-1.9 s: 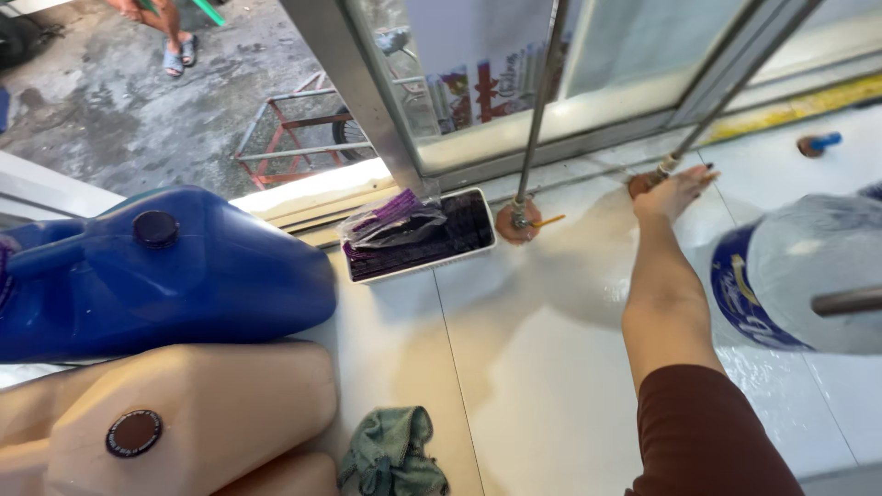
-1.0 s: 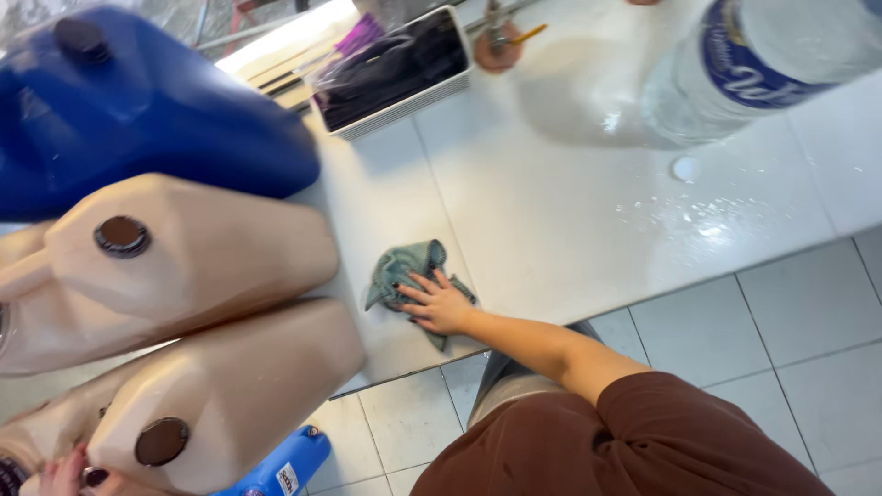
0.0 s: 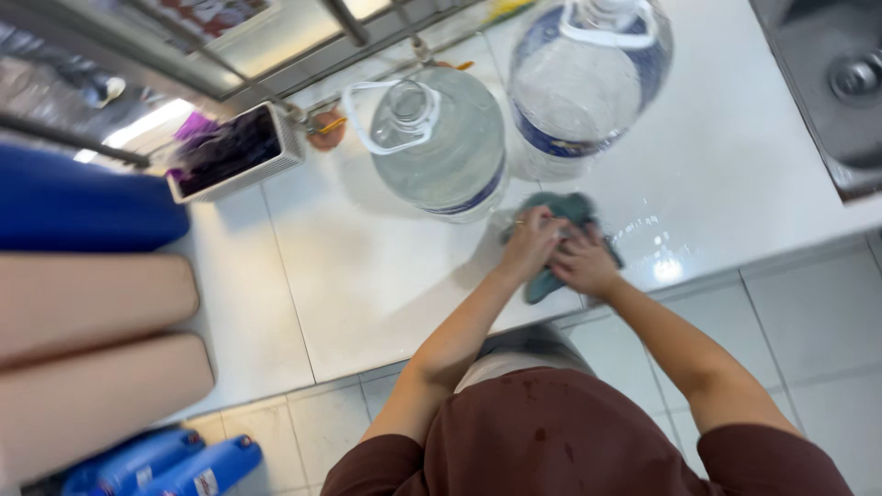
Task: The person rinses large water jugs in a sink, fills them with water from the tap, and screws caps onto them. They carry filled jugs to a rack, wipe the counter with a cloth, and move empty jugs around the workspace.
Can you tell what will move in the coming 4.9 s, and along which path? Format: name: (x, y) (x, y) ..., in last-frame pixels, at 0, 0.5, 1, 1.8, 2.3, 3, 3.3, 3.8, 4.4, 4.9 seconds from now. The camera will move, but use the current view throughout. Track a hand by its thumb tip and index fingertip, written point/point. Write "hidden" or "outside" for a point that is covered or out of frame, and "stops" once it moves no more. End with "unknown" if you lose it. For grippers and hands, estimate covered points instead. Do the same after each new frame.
green cloth: (558, 237) (714, 143) (703, 154) stops
clear water bottle with blue label: (441, 145) (441, 145) (452, 137) (463, 140) (462, 140) (460, 140) (454, 141) (464, 133) (467, 135) (430, 164)
white bottle cap: (437, 227) (411, 215) hidden hidden hidden hidden hidden (400, 23) (443, 82) (267, 169)
orange valve lever: (458, 66) (463, 64) (469, 61) (482, 58) (479, 56) (476, 57) (476, 61) hidden hidden (454, 58)
left hand: (553, 239)/(562, 220) (428, 209)/(429, 197) (474, 43)/(473, 32) (496, 65)/(488, 41) (488, 66)/(483, 42) (485, 64)/(479, 55) (480, 52)/(474, 43) (424, 41)/(409, 1) (445, 97)/(442, 51) (391, 143)/(394, 116)
right hand: (551, 267)/(545, 250) (659, 174)/(667, 156) (437, 136)/(459, 57) (455, 149)/(482, 72) (453, 145)/(482, 70) (452, 151)/(474, 75) (451, 145)/(471, 69) (506, 155)/(526, 105) (512, 150)/(503, 136) (472, 172)/(455, 164)

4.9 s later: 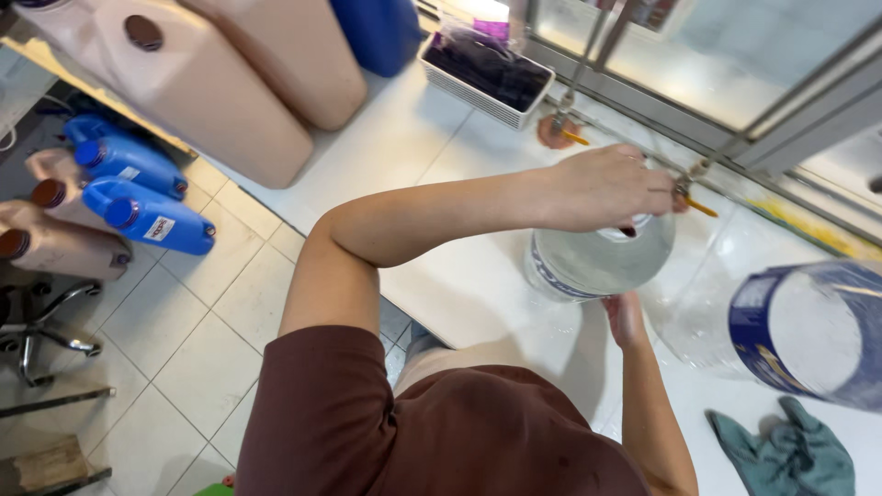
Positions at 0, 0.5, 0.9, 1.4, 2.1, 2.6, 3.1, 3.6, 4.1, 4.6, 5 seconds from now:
green cloth: (786, 455) (786, 455) (786, 455) (786, 455) (786, 455) (786, 455) (786, 455) (786, 455) (786, 455) (786, 455) (772, 470)
clear water bottle with blue label: (599, 245) (425, 141) (370, 77) (362, 75) (357, 65) stops
clear water bottle with blue label: (792, 331) (792, 331) (792, 331) (792, 331) (578, 195) (535, 174) (537, 171) (537, 192) stops
white bottle cap: (545, 140) (386, 61) hidden hidden outside stops
white bottle cap: hidden hidden hidden hidden (616, 112) (456, 105) hidden hidden hidden hidden hidden
left hand: (632, 220)/(661, 211) (403, 89)/(399, 62) (366, 10)/outside (346, 4)/outside (608, 155)/(645, 95) (490, 131)/(486, 94) (482, 157)/(500, 165) (487, 200)/(499, 204) (486, 206)/(498, 207) (480, 192)/(487, 186) (391, 223)/(394, 213)
right hand: (608, 280)/(600, 259) (407, 199)/(472, 169) (360, 134)/(415, 101) (717, 432)/(716, 431) (616, 190)/(622, 171) (568, 120)/(556, 113) (571, 119)/(558, 116) (590, 127)/(580, 123) (591, 121)/(581, 116) (609, 124)/(604, 122) (760, 408)/(819, 431)

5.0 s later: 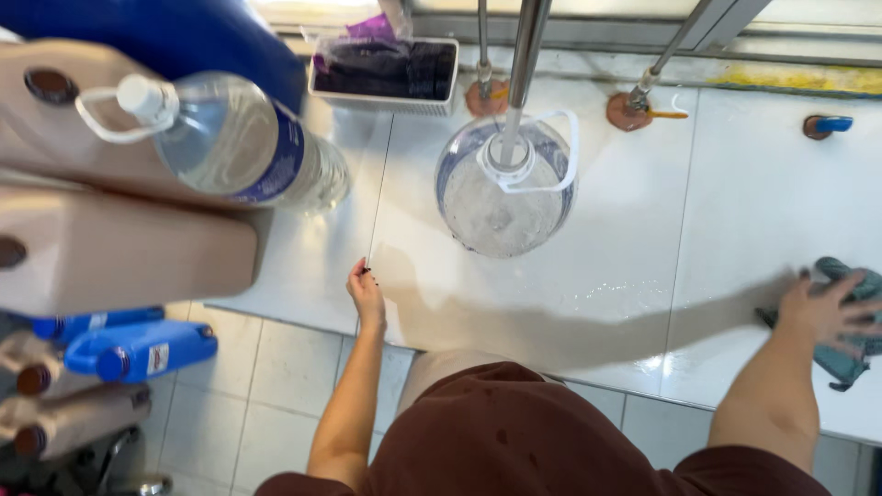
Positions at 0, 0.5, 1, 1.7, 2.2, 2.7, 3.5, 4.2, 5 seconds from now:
green cloth: (838, 324) (639, 335) (296, 285) (436, 271) (603, 284) outside (597, 206) (803, 197) outside
left hand: (367, 265)/(363, 252) (371, 290)/(366, 279) (288, 278)/(284, 267) (431, 277)/(430, 250) (575, 275)/(563, 243) (858, 254)/outside (564, 218)/(537, 197) (739, 197)/(740, 159) outside/(850, 354)
right hand: (799, 266)/(863, 263) (634, 360)/(632, 345) (309, 314)/(291, 296) (450, 308)/(443, 290) (589, 323)/(578, 304) (831, 315)/(834, 285) (570, 252)/(557, 220) (693, 247)/(718, 214) outside

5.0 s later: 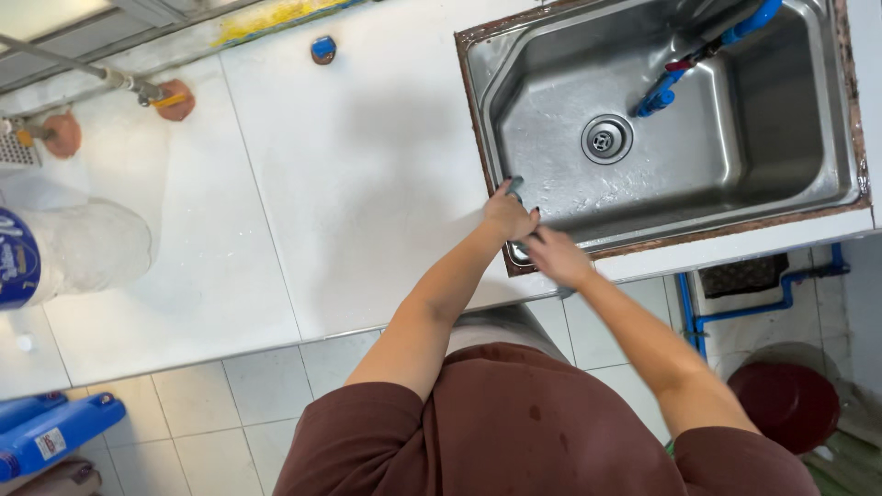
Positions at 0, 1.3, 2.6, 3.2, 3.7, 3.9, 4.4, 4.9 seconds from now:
green cloth: (526, 227) hidden (486, 105) (305, 149) (216, 250) (194, 283) outside (138, 316)
small green cloth: hidden hidden hidden (297, 279) (102, 340) (81, 333) (142, 312) hidden
left hand: (540, 212)/(518, 221) (704, 45)/(690, 25) (457, 65)/(455, 56) (289, 266)/(267, 259) (87, 323)/(74, 304) (43, 326)/(17, 306) (221, 326)/(215, 301) (71, 330)/(53, 316)
right hand: (530, 253)/(520, 234) (599, 12)/outside (501, 102)/(503, 82) (293, 120)/(263, 75) (212, 206)/(176, 196) (162, 250)/(123, 243) outside (173, 320)/(145, 327)

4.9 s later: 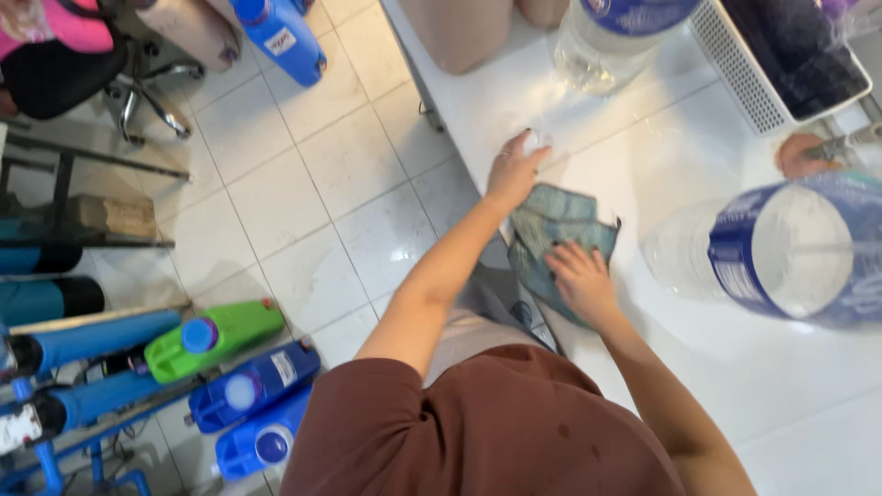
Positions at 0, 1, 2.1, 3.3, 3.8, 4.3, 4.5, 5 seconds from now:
green cloth: (562, 245) (507, 132) (604, 230) (818, 257) outside (752, 456) (624, 354) (572, 262)
white bottle cap: (535, 142) hidden (534, 66) (543, 67) stops
left hand: (527, 170)/(544, 153) (520, 104)/(537, 93) (518, 97)/(537, 77) (561, 217)/(563, 189) (562, 218)/(564, 188) (562, 215)/(563, 188) (559, 217)/(560, 189) (506, 186)/(506, 159)
right hand: (565, 283)/(555, 258) (486, 143)/(491, 125) (576, 242)/(601, 219) (796, 247)/(844, 227) outside (702, 437)/(732, 427) (575, 371)/(588, 343) (538, 281)/(557, 253)

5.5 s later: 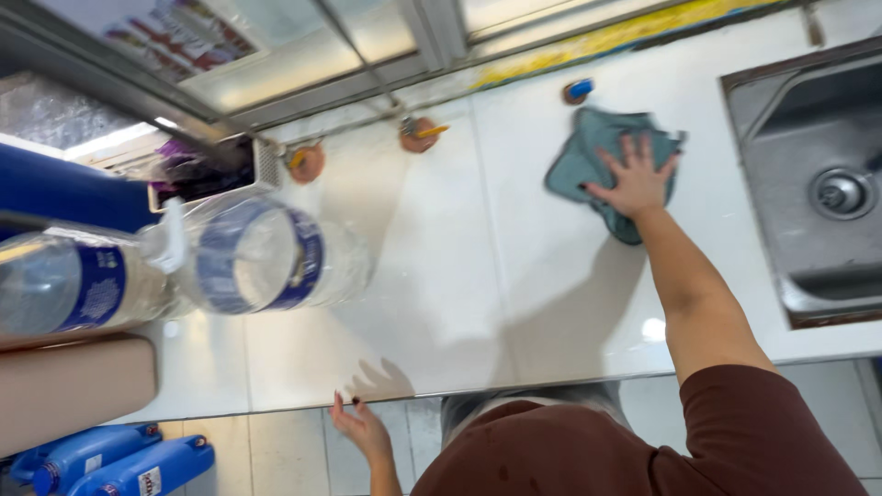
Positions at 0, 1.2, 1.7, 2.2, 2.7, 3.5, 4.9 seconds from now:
green cloth: (613, 165) (807, 195) outside outside outside (741, 179) hidden
left hand: (360, 397)/(337, 390) (830, 160)/(804, 144) outside outside outside (675, 231)/(620, 216) outside
right hand: (582, 191)/(597, 149) (823, 204)/(821, 157) outside (825, 87)/(827, 69) (863, 86)/(835, 67) (742, 191)/(730, 154) outside

